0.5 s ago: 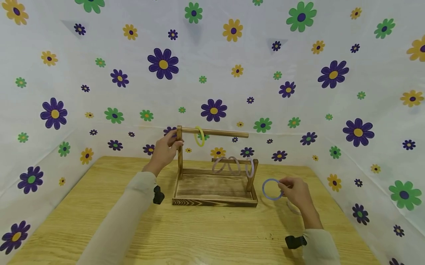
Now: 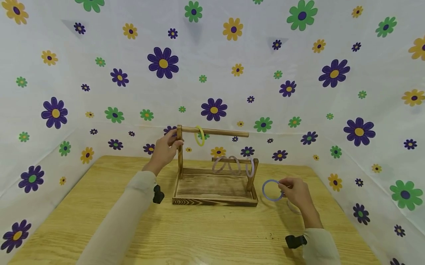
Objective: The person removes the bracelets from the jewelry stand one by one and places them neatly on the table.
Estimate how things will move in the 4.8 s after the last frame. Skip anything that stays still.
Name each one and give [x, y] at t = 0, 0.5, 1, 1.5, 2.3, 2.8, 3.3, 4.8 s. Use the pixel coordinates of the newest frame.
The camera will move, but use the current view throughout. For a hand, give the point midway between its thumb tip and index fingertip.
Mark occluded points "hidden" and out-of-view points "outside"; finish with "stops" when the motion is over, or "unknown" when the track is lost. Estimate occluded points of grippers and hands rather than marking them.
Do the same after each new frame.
blue bracelet: [272, 190] [271, 193] [272, 196] [272, 199] [272, 201] stops
right hand: [277, 183] [277, 185] [277, 187] [277, 191] [277, 194] [275, 195] stops

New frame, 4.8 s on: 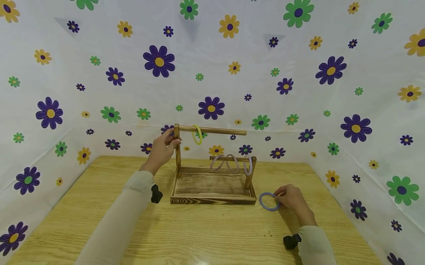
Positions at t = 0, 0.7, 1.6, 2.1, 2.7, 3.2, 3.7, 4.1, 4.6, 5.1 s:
right hand: [274, 196] [274, 196] [275, 197] [274, 197] [271, 179] [262, 159] [243, 147] [224, 141] [212, 139] [205, 137]

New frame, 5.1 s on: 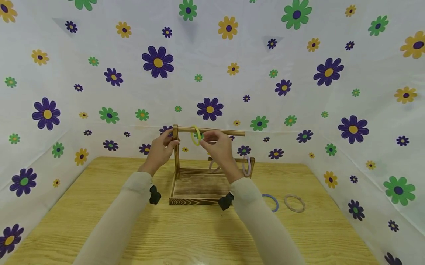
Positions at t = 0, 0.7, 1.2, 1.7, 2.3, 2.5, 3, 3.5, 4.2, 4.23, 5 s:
yellow bracelet: [196, 135] [196, 136] [200, 136] [206, 137] [215, 137] [220, 137] [231, 138] [242, 138] [255, 140] [255, 140] [263, 148]
right hand: [203, 138] [201, 136] [207, 135] [213, 135] [223, 136] [227, 136] [238, 137] [250, 137] [262, 139] [262, 139] [270, 148]

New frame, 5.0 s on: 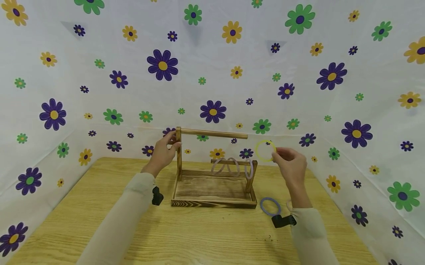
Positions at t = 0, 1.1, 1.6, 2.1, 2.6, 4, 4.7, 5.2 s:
yellow bracelet: [266, 151] [273, 170] [280, 182] [283, 190] [286, 202] [292, 218] [295, 223] [299, 225]
right hand: [273, 151] [281, 167] [288, 176] [290, 185] [292, 194] [296, 206] [298, 211] [301, 215]

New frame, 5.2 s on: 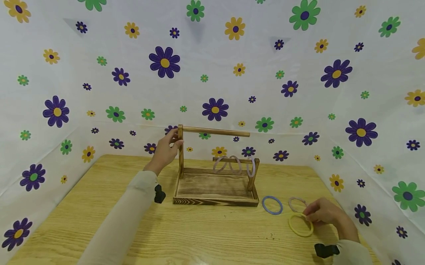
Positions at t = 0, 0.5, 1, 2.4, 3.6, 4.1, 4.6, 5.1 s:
right hand: [303, 214] [305, 217] [305, 218] [306, 217] [300, 199] [279, 185] [258, 179] [239, 174]

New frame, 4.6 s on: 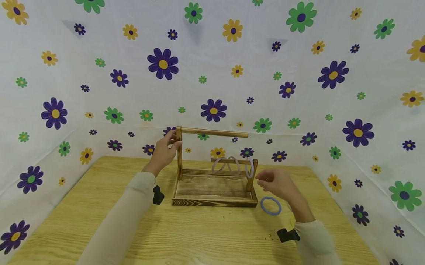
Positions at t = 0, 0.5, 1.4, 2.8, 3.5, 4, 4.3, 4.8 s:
translucent pale pink bracelet: [218, 166] [218, 166] [218, 166] [217, 163] [210, 166] [206, 169] [205, 172] [210, 179]
right hand: [256, 180] [237, 174] [218, 171] [215, 170] [216, 169] [215, 168] [215, 170] [219, 174]

